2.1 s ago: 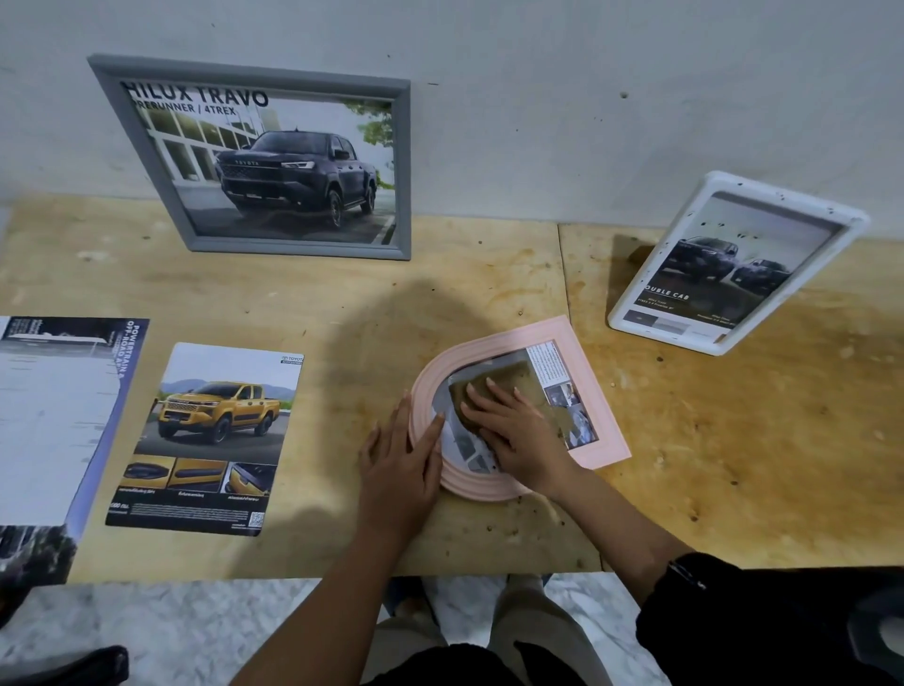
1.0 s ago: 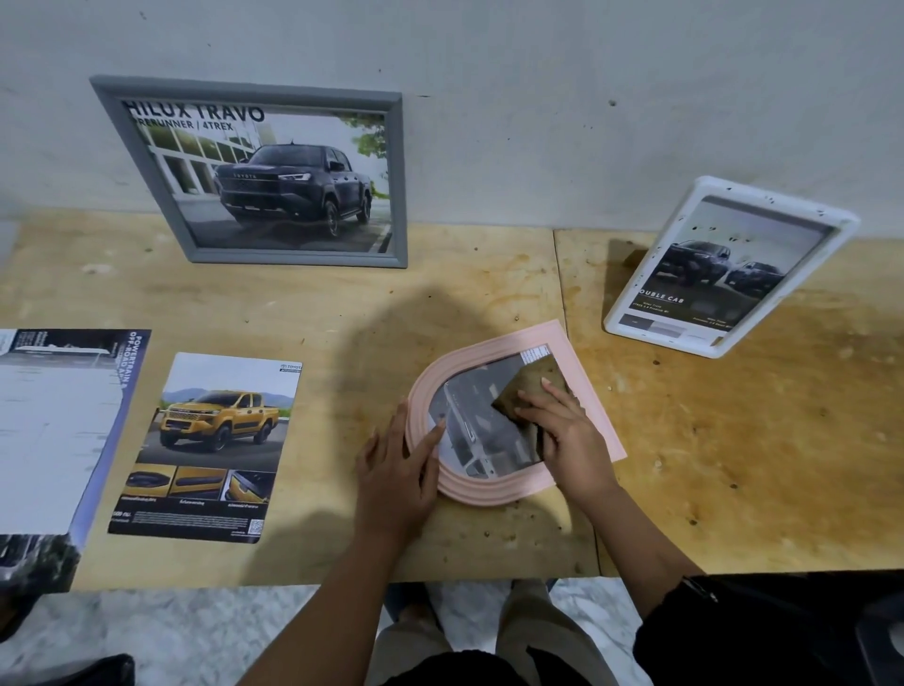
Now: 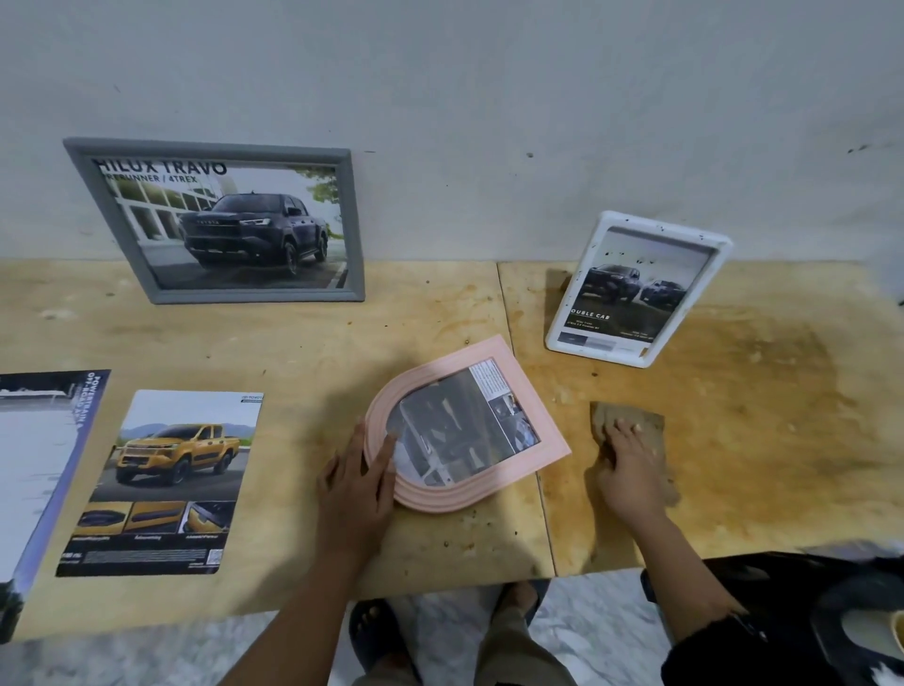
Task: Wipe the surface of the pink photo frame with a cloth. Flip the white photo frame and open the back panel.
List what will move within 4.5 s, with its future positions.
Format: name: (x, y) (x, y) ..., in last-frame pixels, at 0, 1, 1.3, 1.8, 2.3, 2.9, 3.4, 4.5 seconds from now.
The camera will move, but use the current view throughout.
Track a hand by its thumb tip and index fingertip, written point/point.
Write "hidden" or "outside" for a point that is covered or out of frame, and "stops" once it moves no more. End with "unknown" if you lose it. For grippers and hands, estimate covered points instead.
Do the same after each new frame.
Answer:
pink arched photo frame: (462, 426) (459, 372) (454, 303) (443, 248) (448, 247) (444, 248) (432, 227) (444, 227)
brown cloth: (631, 447) (632, 429) stops
left hand: (387, 463)/(389, 436) (370, 354)/(386, 351) (376, 216)/(391, 239) (430, 108)/(431, 130) (437, 132)/(422, 133) (415, 147)/(410, 139) (472, 149)/(475, 144) (595, 193)/(604, 221)
right hand: (607, 462)/(610, 422) (512, 442)/(533, 416) (532, 333)/(572, 275) (494, 300)/(504, 279) (496, 290)/(503, 284) (491, 290)/(495, 287) (522, 319)/(520, 311) (653, 341)/(657, 342)

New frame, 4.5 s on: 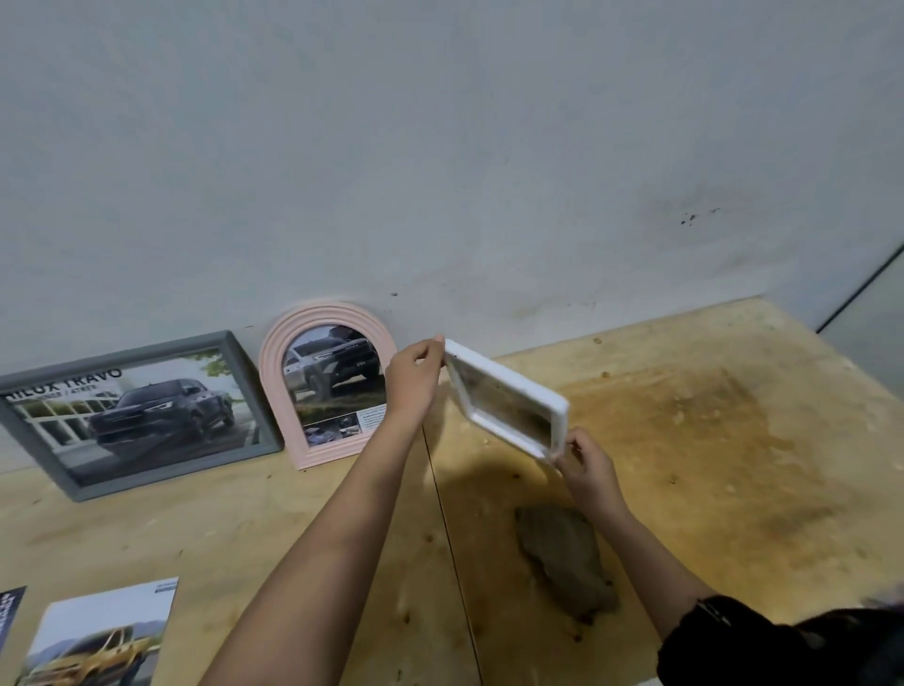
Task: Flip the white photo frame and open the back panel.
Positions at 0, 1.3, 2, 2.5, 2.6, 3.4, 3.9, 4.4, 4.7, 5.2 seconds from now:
white photo frame: (506, 400) (403, 586) (397, 573) (395, 587) (393, 591) (393, 595) (395, 605) (395, 612) (396, 609) (386, 597)
brown back panel with stand: hidden (402, 587) (396, 574) (401, 584) (399, 588) (398, 592) (402, 600) (404, 605) (407, 601) (392, 592)
left hand: (441, 337)/(455, 359) (308, 540)/(310, 522) (314, 675)/(293, 623) (319, 675)/(296, 631) (318, 673)/(297, 634) (320, 679)/(296, 636) (317, 679)/(294, 633) (320, 684)/(292, 635) (319, 680)/(293, 635) (314, 682)/(284, 638)
right hand: (548, 450)/(553, 450) (401, 675)/(414, 641) (361, 615)/(360, 597) (339, 619)/(311, 533) (341, 618)/(309, 533) (327, 619)/(301, 537) (323, 610)/(311, 551) (312, 601)/(311, 548) (313, 594)/(314, 548) (295, 593)/(302, 545)

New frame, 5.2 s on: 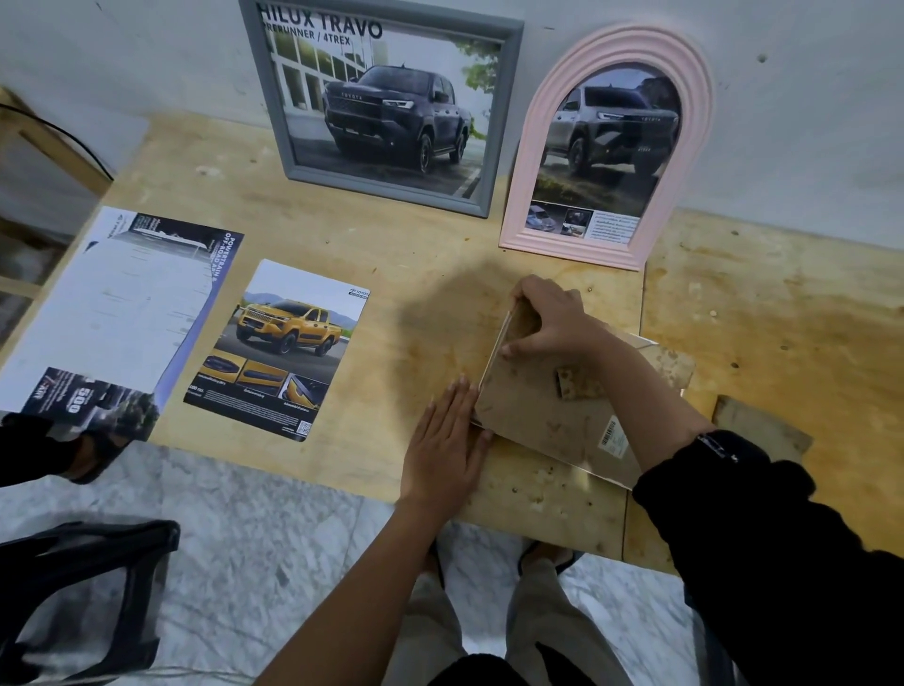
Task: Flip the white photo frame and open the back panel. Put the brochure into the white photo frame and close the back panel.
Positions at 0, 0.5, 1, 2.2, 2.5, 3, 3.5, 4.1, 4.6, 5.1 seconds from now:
white photo frame: (565, 396) (582, 422) (580, 410) (568, 397) stops
brown back panel with stand: (565, 395) (532, 381) (654, 301) (758, 314) stops
brochure with two pickup trucks: hidden hidden (584, 412) (577, 399) (574, 393) (568, 393) (610, 330) (518, 265) (278, 223) (125, 298)
left hand: (488, 427)/(468, 379) (485, 435)/(475, 404) (520, 435)/(519, 375) (522, 434)/(501, 387) (523, 432)/(500, 385) (523, 435)/(498, 385) (535, 397)/(506, 355) (449, 297)/(432, 251) (202, 255)/(200, 228) (53, 268)/(65, 264)
right hand: (502, 348)/(512, 310) (459, 321)/(476, 287) (811, 275)/(778, 303) (599, 400)/(638, 345) (579, 428)/(642, 342) (579, 429)/(617, 361) (625, 388)/(660, 370) (554, 350)/(583, 287) (303, 260)/(331, 273) (144, 352)/(149, 351)

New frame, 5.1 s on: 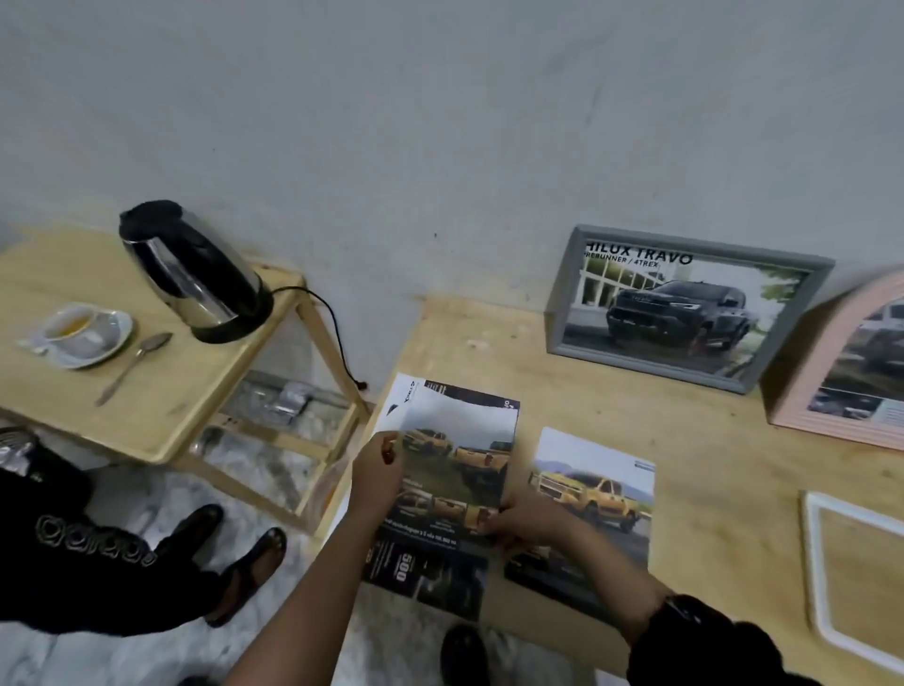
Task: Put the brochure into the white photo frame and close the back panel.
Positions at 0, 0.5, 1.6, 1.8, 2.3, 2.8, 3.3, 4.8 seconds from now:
brochure with two pickup trucks: (445, 471) (427, 498) (410, 485) (404, 481) (382, 470) stops
brochure with one yellow pickup truck: (586, 519) (586, 519) (579, 545) (603, 553) (753, 471) outside outside outside
left hand: (402, 444)/(405, 439) (441, 498)/(421, 462) (462, 512)/(443, 475) (459, 518)/(449, 487) (691, 410)/(717, 428) outside/(899, 505) (859, 588)/(852, 562) outside
right hand: (478, 529)/(490, 530) (516, 493)/(535, 500) (592, 546)/(638, 532) (612, 553)/(633, 538) (791, 526)/(743, 476) outside outside outside

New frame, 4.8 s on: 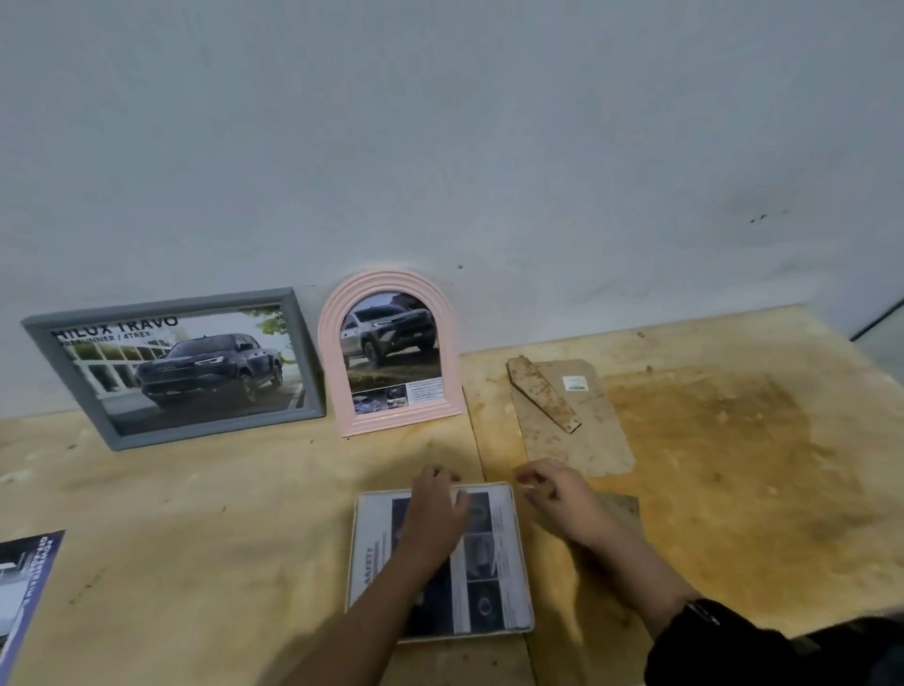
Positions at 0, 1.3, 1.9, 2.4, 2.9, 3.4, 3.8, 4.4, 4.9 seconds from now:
brown back panel with stand: (572, 417) (580, 446) (478, 543) (461, 528) (460, 527) (437, 542) stops
brochure with one yellow pickup truck: (439, 560) (470, 529) (470, 529) hidden hidden hidden hidden hidden hidden
left hand: (463, 483)/(463, 473) (540, 444)/(527, 430) (390, 565)/(383, 548) (387, 585)/(393, 554) (381, 587)/(372, 543) (365, 604)/(343, 567) (367, 606)/(341, 570) (365, 606)/(346, 569) (425, 566)/(405, 511)
right hand: (523, 489)/(512, 478) (646, 454)/(634, 444) (551, 588)/(561, 558) (534, 580)/(544, 551) (530, 567)/(543, 549) (513, 580)/(515, 564) (511, 578)/(518, 573) (510, 578)/(519, 588) (487, 568)/(490, 529)

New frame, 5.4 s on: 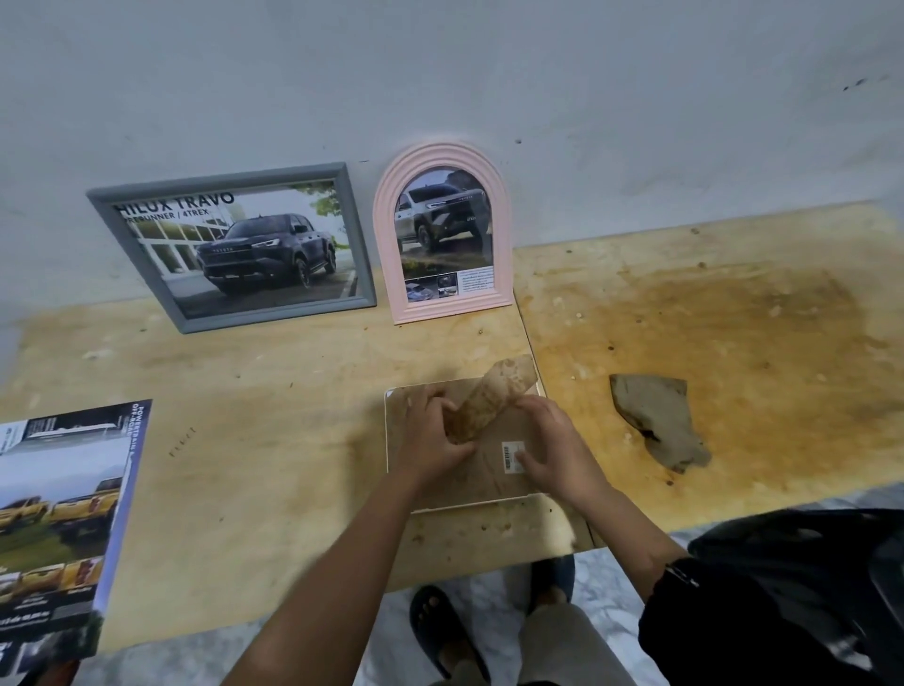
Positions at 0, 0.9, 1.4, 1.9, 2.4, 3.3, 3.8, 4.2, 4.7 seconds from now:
left hand: (477, 444)/(456, 414) (479, 436)/(452, 385) (475, 435)/(449, 387) (474, 434)/(449, 386) (475, 435)/(456, 390) (438, 433)/(419, 396) (434, 436)/(414, 399) (433, 435)/(411, 397) (404, 430)/(386, 394)
right hand: (517, 452)/(513, 396) (482, 478)/(487, 393) (482, 473)/(491, 382) (480, 480)/(497, 383) (493, 485)/(522, 425) (489, 466)/(465, 385) (495, 463)/(481, 388) (485, 478)/(494, 400) (505, 447)/(529, 388)

